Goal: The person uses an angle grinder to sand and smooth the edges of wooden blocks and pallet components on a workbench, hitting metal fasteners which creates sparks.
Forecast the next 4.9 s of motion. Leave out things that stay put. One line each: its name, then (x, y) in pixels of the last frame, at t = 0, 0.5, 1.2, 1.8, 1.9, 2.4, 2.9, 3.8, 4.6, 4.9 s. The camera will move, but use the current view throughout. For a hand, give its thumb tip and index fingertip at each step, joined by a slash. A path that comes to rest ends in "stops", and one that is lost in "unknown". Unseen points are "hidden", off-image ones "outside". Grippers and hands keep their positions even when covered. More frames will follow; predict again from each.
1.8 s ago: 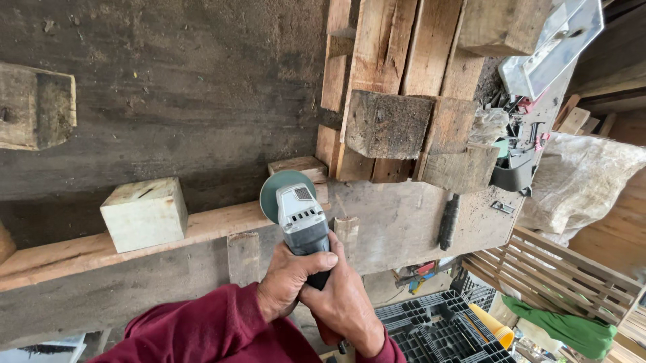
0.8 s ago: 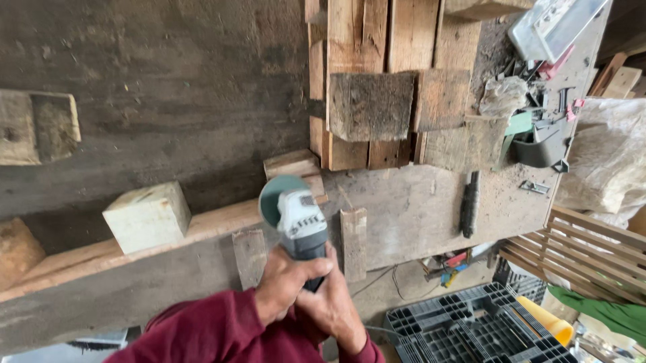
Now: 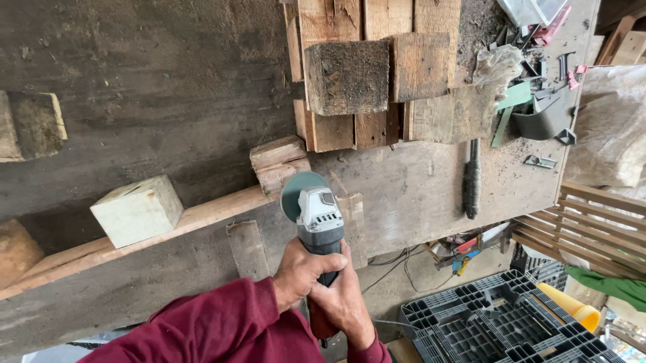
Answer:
angle grinder with green disc: (322, 234) (279, 241) (331, 242) (359, 236) (351, 239) (367, 225) (351, 245) (167, 253) (237, 221) (347, 203)
left hand: (340, 260)/(338, 247) (300, 263)/(298, 248) (349, 267)/(349, 252) (379, 266)/(377, 252) (373, 265)/(372, 248) (390, 250)/(391, 237) (369, 277)/(370, 259) (195, 279)/(203, 258) (258, 250)/(266, 234) (367, 228)/(370, 216)
right hand: (302, 277)/(327, 232) (263, 287)/(286, 236) (318, 287)/(349, 236) (342, 280)/(378, 232) (339, 283)/(375, 230) (360, 272)/(396, 214) (327, 291)/(370, 248) (140, 312)/(200, 235) (211, 272)/(262, 215) (319, 239)/(341, 207)

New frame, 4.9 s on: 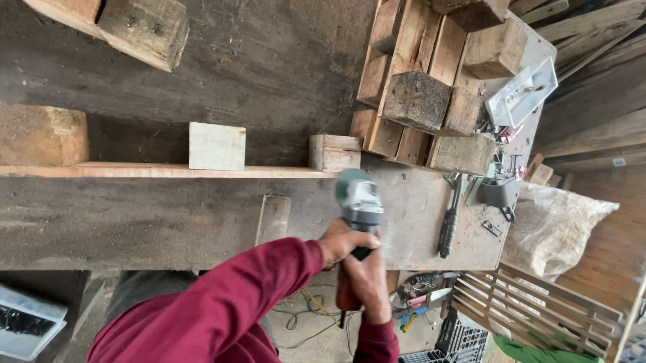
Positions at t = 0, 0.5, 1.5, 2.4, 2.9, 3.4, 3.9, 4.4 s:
angle grinder with green disc: (361, 221) (284, 226) (74, 135) (78, 128) (96, 127) (97, 119) (102, 123) (109, 120)
left hand: (376, 242)/(376, 233) (300, 253)/(303, 237) (102, 159)/(118, 154) (79, 140)/(99, 137) (94, 140)/(110, 139) (108, 135)/(126, 136) (119, 145)/(132, 136) (124, 143)/(139, 145)
right hand: (340, 248)/(356, 224) (264, 269)/(302, 225) (47, 185)/(120, 130) (60, 181)/(130, 123) (83, 186)/(152, 140) (72, 173)/(138, 123) (69, 170)/(141, 119) (87, 172)/(146, 128)

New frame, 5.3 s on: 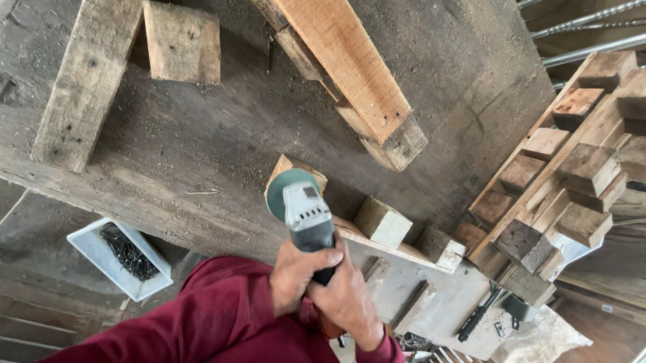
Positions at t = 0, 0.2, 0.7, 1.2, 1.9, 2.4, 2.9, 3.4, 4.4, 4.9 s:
angle grinder with green disc: (312, 232) (313, 236) (316, 223) (306, 243) (307, 233) (305, 235) (313, 231) (301, 240) (385, 280) (316, 254)
left hand: (334, 256)/(335, 243) (335, 259)/(335, 239) (337, 251)/(338, 243) (331, 265)/(330, 243) (330, 256)/(329, 245) (329, 260)/(328, 245) (334, 258)/(336, 247) (326, 265)/(322, 238) (401, 311)/(400, 292) (336, 278)/(335, 268)
right hand: (311, 276)/(336, 230) (308, 273)/(335, 223) (310, 271)/(335, 224) (309, 285)/(336, 227) (302, 280)/(327, 231) (300, 276)/(327, 226) (307, 277)/(336, 227) (297, 282)/(327, 224) (365, 316)/(397, 276) (309, 303)/(343, 250)

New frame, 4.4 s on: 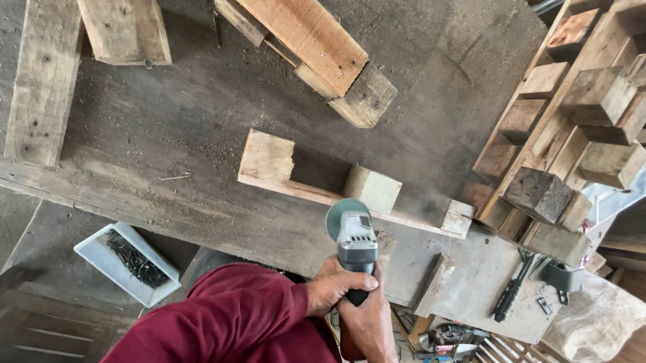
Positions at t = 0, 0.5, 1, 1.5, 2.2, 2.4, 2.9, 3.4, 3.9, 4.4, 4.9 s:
angle grinder with green disc: (357, 254) (283, 226) (260, 183) (327, 262) (423, 328) (423, 329) (424, 322) (420, 330) (399, 332) (380, 340) (392, 342)
pallet plank with three wooden blocks: (369, 200) (369, 200) (369, 200) (369, 200) (336, 239) (316, 227) (284, 243) (315, 264) (302, 269) (258, 252) (287, 241)
left hand: (374, 282)/(375, 266) (304, 250)/(306, 243) (279, 209)/(284, 201) (340, 288)/(343, 279) (390, 258)/(393, 237) (375, 236)/(374, 231) (340, 280)/(337, 237) (381, 276)/(401, 245) (342, 308)/(370, 285) (312, 287)/(285, 273) (305, 259)/(272, 237)
right hand: (336, 289)/(371, 251) (272, 268)/(309, 222) (250, 231)/(289, 183) (307, 301)/(347, 263) (410, 338)/(418, 316) (412, 340)/(417, 320) (416, 335)/(418, 316) (413, 338)/(413, 322) (398, 345)/(391, 322) (379, 355)/(371, 327) (384, 356)/(383, 332)

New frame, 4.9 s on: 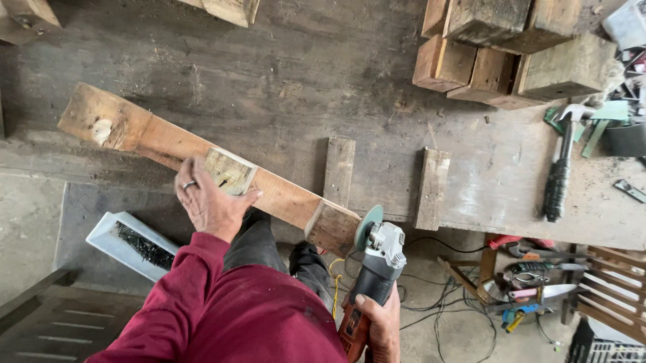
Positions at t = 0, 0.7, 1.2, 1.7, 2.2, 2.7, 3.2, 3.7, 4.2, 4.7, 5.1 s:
angle grinder with green disc: (374, 281) (374, 282) (389, 296) (378, 298) (381, 299) (354, 305) (353, 290) (358, 286) (360, 288) (354, 286) (366, 288)
pallet plank with three wooden blocks: (229, 172) (287, 168) (309, 171) (298, 126) (306, 113) (358, 116) (355, 112) (356, 111) stops
left hand: (256, 192)/(196, 157) (308, 188)/(284, 145) (329, 189)/(307, 145) (313, 155)/(311, 103) (367, 212)/(356, 207) (410, 218)/(400, 213) (404, 215)/(391, 212) stops
right hand: (360, 296)/(367, 275) (358, 298)/(369, 274) (376, 307)/(382, 282) (364, 311)/(371, 288) (378, 309)/(376, 286) (354, 318)/(344, 293) (352, 298)/(346, 276) (358, 293)/(352, 270) (359, 296)/(355, 272) (352, 295)/(350, 271) (363, 298)/(362, 271)

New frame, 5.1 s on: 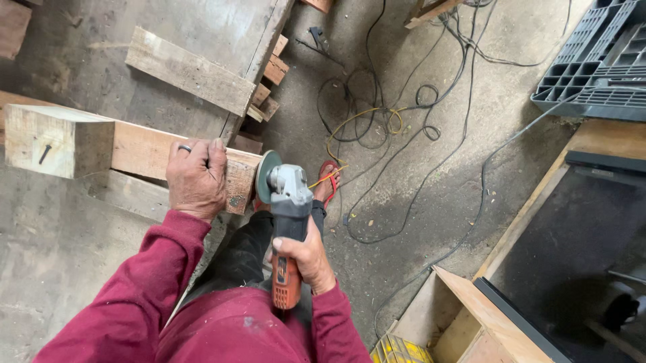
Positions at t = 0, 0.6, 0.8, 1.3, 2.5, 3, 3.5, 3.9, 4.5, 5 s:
angle grinder with green disc: (289, 223) (286, 231) (283, 239) (285, 242) (281, 250) (284, 237) (288, 228) (287, 225) (286, 244) (287, 224)
left hand: (220, 143)/(218, 151) (219, 141)/(219, 144) (220, 140)/(219, 143) (219, 135)/(218, 145) (220, 130)/(220, 139) (219, 136)/(221, 145) (217, 137)/(217, 144) (218, 136)/(217, 142) (214, 126)/(211, 140) (215, 128)/(213, 140)
right hand: (277, 244)/(281, 210) (274, 249)/(280, 218) (273, 259)/(276, 223) (272, 257)/(277, 228) (269, 267)/(275, 236) (271, 252)/(279, 221) (272, 240)/(288, 205) (273, 239)/(285, 208) (280, 266)/(277, 240) (284, 240)/(276, 220)

